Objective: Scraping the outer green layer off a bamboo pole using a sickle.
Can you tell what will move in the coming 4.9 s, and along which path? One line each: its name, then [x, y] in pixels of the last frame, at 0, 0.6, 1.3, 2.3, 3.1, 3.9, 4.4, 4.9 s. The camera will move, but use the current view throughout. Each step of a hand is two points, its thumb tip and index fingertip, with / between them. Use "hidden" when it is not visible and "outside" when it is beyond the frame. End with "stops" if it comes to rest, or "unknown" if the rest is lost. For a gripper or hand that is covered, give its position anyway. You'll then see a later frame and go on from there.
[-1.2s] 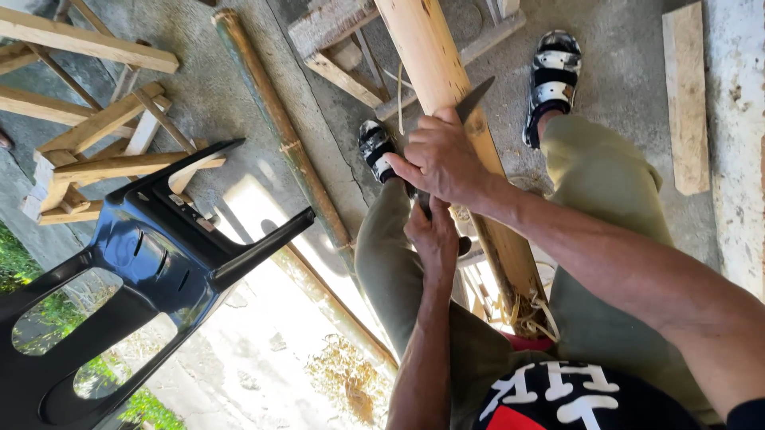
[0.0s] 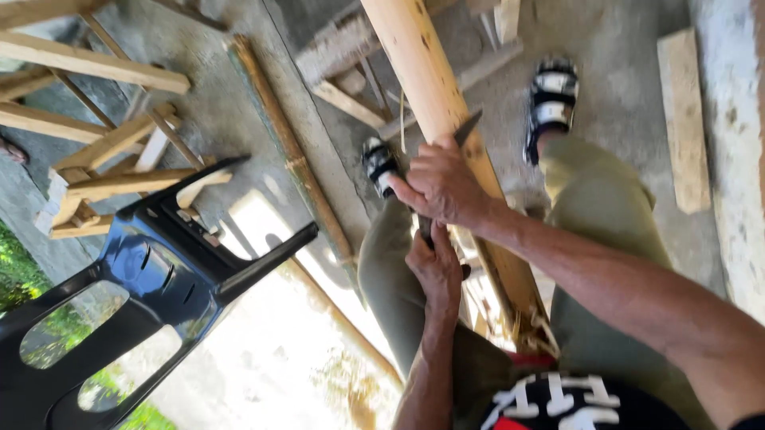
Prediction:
dark-bladed sickle: [435, 185] [435, 233] [439, 219] [432, 179] [435, 213] [441, 190] [441, 177] [443, 231]
left hand: [438, 216]/[446, 228] [436, 268]/[445, 278] [441, 256]/[446, 270] [431, 214]/[438, 229] [435, 246]/[441, 263] [437, 233]/[444, 245] [443, 219]/[452, 232] [442, 274]/[453, 285]
right hand: [391, 189]/[425, 202] [397, 235]/[426, 245] [404, 214]/[434, 228] [388, 190]/[414, 192] [396, 211]/[427, 216] [400, 183]/[425, 196] [399, 168]/[432, 188] [399, 219]/[421, 229]

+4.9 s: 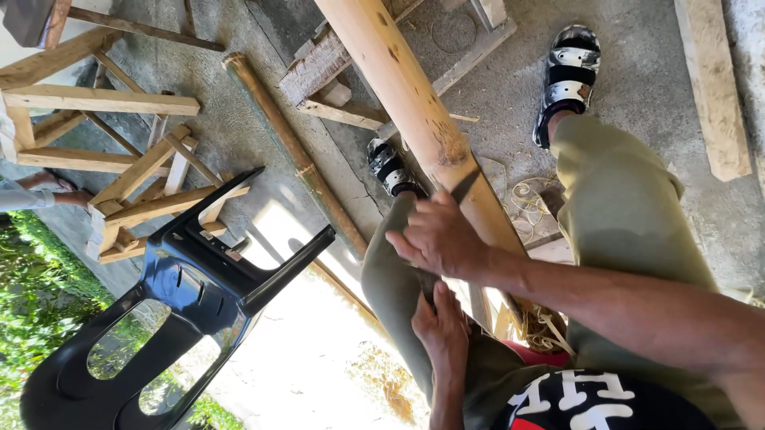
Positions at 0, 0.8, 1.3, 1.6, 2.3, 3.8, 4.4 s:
dark-bladed sickle: [434, 239] [428, 193] [442, 222] [437, 182] [434, 228] [432, 192] [430, 230]
left hand: [438, 281]/[451, 290] [438, 242]/[450, 252] [449, 264]/[459, 277] [448, 228]/[455, 239] [449, 285]/[460, 294] [442, 234]/[449, 250] [440, 275]/[452, 289]
right hand: [386, 234]/[412, 239] [387, 190]/[417, 202] [401, 202]/[430, 218] [390, 168]/[412, 180] [393, 220]/[419, 236] [393, 188]/[422, 203] [394, 223]/[416, 235]

